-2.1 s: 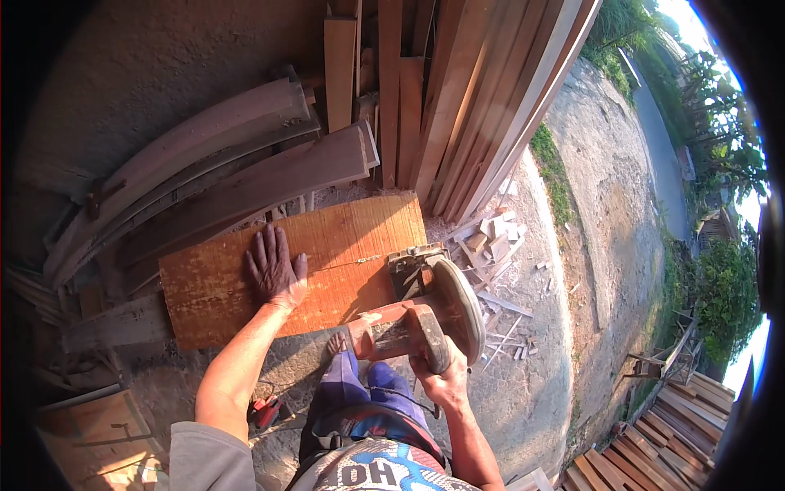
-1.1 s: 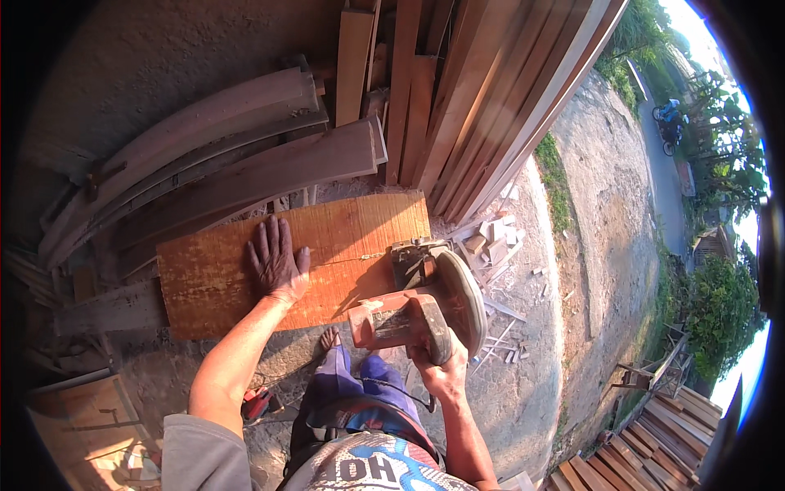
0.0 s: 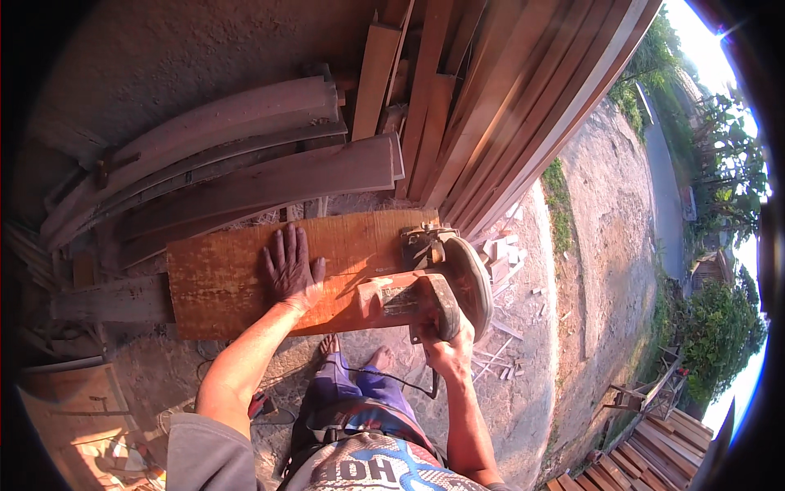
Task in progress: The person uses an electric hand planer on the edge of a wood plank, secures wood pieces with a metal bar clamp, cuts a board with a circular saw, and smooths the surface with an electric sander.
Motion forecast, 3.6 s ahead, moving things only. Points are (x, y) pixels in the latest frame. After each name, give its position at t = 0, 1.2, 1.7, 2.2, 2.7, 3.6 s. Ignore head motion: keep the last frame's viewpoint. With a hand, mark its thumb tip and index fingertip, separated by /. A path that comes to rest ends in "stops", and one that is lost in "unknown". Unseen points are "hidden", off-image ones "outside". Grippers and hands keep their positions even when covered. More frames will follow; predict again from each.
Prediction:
circular saw: (432, 287) (434, 257) (501, 241) (522, 363) (337, 471) outside
wide orange-brown wooden board: hidden (302, 273) (319, 277) (313, 272) (221, 324) (221, 324)
right hand: (423, 325)/(429, 317) (419, 288)/(429, 267) (475, 271)/(488, 252) (502, 390)/(514, 378) (394, 459)/(398, 440) outside

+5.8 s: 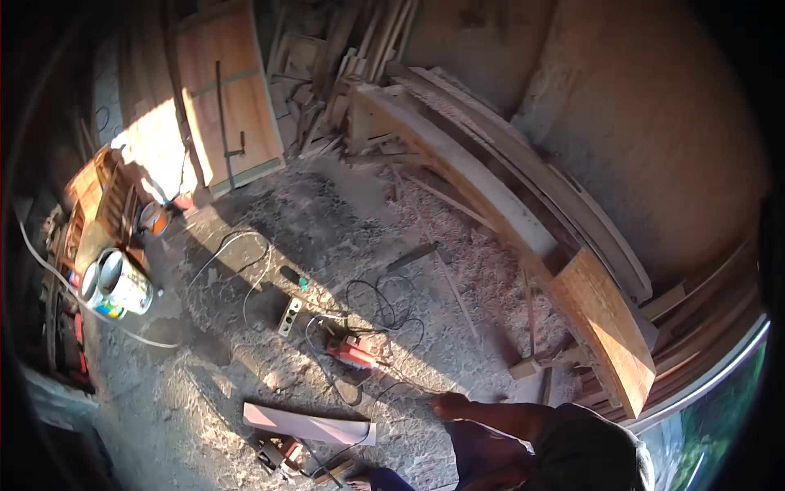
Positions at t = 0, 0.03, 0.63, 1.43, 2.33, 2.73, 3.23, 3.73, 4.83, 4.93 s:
wide orange-brown wooden board: (607, 325) (607, 325) (592, 344) (607, 347) (591, 320) (554, 282) (513, 224) (486, 204) (461, 79) (460, 80)
left hand: (389, 488)/(378, 483) (389, 486)/(379, 481) (444, 394)/(438, 391) (506, 336)/(495, 343) (555, 293)/(541, 311) (529, 284)/(515, 294) (526, 276)/(522, 294) (500, 263)/(493, 280) (457, 81)/(458, 80) (453, 81)/(457, 79)
right hand: (436, 422)/(429, 417) (451, 403)/(444, 397) (618, 394)/(632, 394) (612, 386)/(626, 388) (608, 391)/(623, 392) (585, 362)/(598, 357) (562, 298)/(568, 297) (545, 266)/(556, 264) (508, 69)/(504, 72) (509, 68)/(504, 71)

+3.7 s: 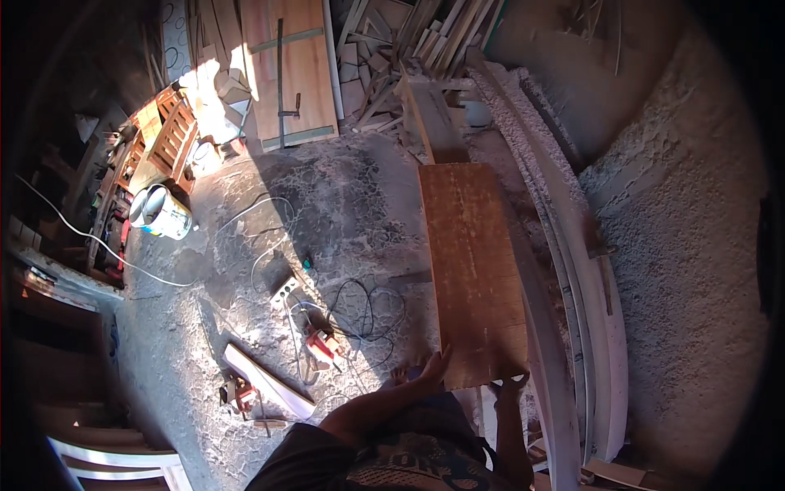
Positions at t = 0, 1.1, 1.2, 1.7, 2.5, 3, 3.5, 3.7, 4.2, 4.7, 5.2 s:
wide orange-brown wooden board: (473, 270) (477, 94) (475, 95) (473, 101) (447, 150) (447, 131) stops
red electric hand planer: (321, 346) (321, 346) (321, 346) (321, 346) (321, 346) (321, 346) (321, 346) (321, 346) (321, 346) (319, 344) (365, 370)
left hand: (451, 345)/(444, 353) (445, 112)/(453, 108) (440, 110)/(454, 106) (431, 117)/(450, 116) (427, 202)/(420, 206) (415, 171)/(418, 179) (385, 324)/(381, 327) (375, 369)/(371, 373) (379, 420)/(358, 418) (356, 430)/(341, 428) (357, 425)/(343, 423)
right hand: (501, 371)/(525, 369) (550, 100)/(547, 101) (552, 98)/(549, 99) (550, 108)/(546, 109) (504, 216)/(508, 218) (473, 235)/(490, 227) (483, 240)/(494, 229) (486, 240)/(491, 224) (344, 351)/(342, 343) (322, 355)/(317, 339) (355, 374)/(351, 356)

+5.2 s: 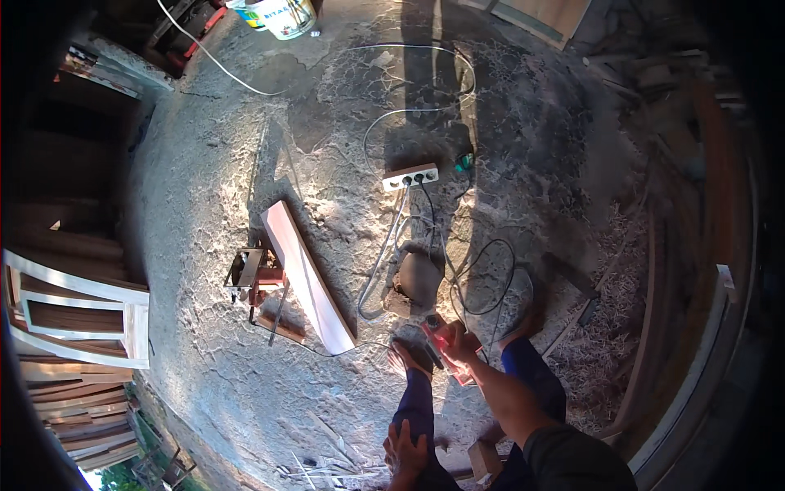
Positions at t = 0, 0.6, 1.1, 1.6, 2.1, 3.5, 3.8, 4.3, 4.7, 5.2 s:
wide orange-brown wooden board: (724, 196) (724, 196) (724, 196) (722, 175) (730, 173) (736, 182) (717, 178) (715, 170) stops
red electric hand planer: (451, 349) (627, 290) (750, 313) (735, 349) (733, 370) (723, 378) (737, 370) (748, 309) (737, 230) (734, 191)
left hand: (424, 439)/(402, 424) (452, 386)/(440, 377) (670, 244)/(655, 248) (693, 245)/(682, 259) (709, 218)/(707, 226) (729, 227)/(724, 244) (702, 243)/(699, 268) (683, 302)/(671, 315) (649, 363)/(640, 358) (675, 292)/(662, 291)
right hand: (437, 349)/(446, 324) (619, 309)/(621, 285) (741, 341)/(745, 327) (736, 356)/(735, 345) (733, 377)/(734, 362) (722, 387)/(725, 371) (737, 376)/(736, 362) (748, 330)/(741, 329) (741, 229)/(730, 240) (736, 185)/(729, 197)

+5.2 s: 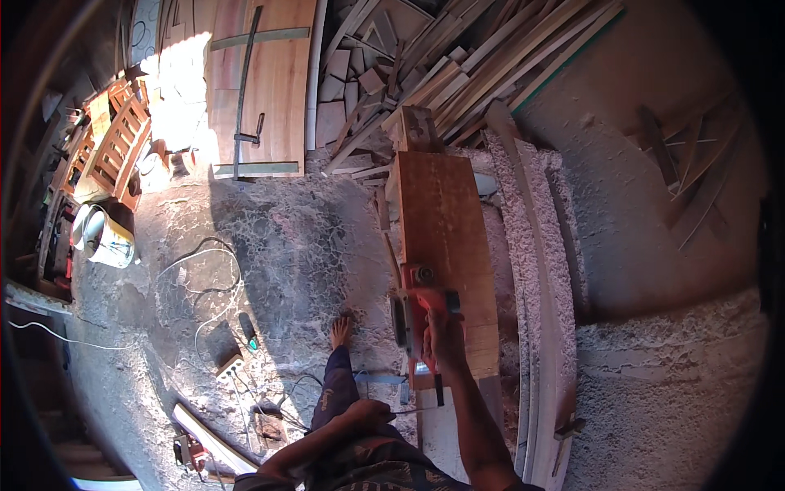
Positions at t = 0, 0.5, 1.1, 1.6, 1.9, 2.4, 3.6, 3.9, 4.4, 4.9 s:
wide orange-brown wooden board: (448, 258) (448, 258) (448, 258) (448, 258) (448, 258) (448, 258) (448, 258) (448, 258) (448, 258) (433, 273)
red electric hand planer: (426, 317) (407, 247) (408, 202) (422, 369) (419, 320) (403, 154) (414, 257) (401, 170) (439, 265) (488, 444)
left hand: (390, 418)/(384, 417) (345, 357)/(340, 357) (362, 357)/(358, 359) (359, 399)/(354, 394) (360, 393)/(355, 391) (354, 319)/(351, 320) (345, 356)/(344, 352) (350, 323)/(348, 322) (366, 355)/(368, 362) (387, 357)/(393, 367)
right hand: (427, 310)/(424, 323) (422, 229)/(417, 251) (419, 179)/(415, 201) (433, 376)/(427, 386) (431, 320)/(425, 336) (412, 128)/(409, 147) (425, 245)/(419, 273) (410, 139)/(406, 160) (460, 275)/(444, 295) (510, 454)/(493, 454)

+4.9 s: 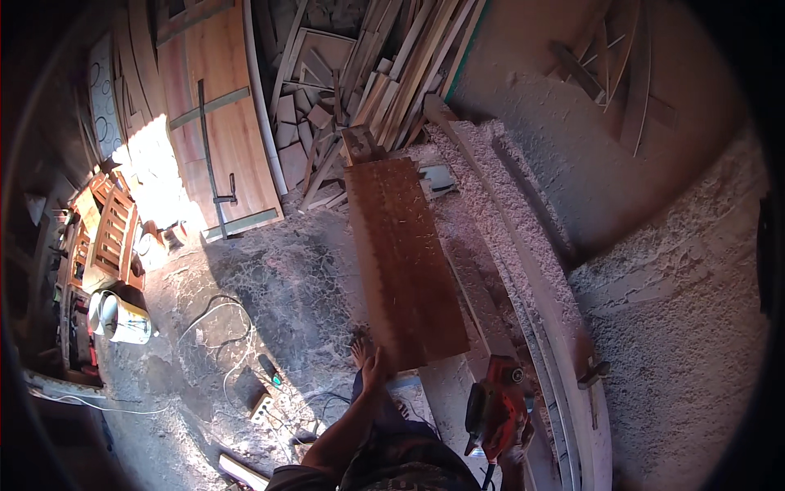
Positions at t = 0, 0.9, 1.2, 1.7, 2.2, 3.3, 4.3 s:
wide orange-brown wooden board: (402, 261) (422, 213) (424, 202) (427, 204) (397, 221) (403, 271) (397, 258)
red electric hand planer: (498, 408) (499, 418) (497, 416) (493, 417) (499, 421) (505, 422) (464, 328)
left hand: (384, 349)/(394, 358) (418, 260)/(421, 245) (420, 232)/(423, 221) (417, 235)/(418, 223) (358, 256)/(372, 243) (345, 343)/(368, 328) (369, 277)/(355, 287)
right hand: (522, 412)/(507, 417) (515, 423)/(515, 403) (520, 412)/(505, 404) (519, 417)/(502, 416) (514, 423)/(498, 425) (513, 424)/(498, 431) (470, 327)/(463, 337)

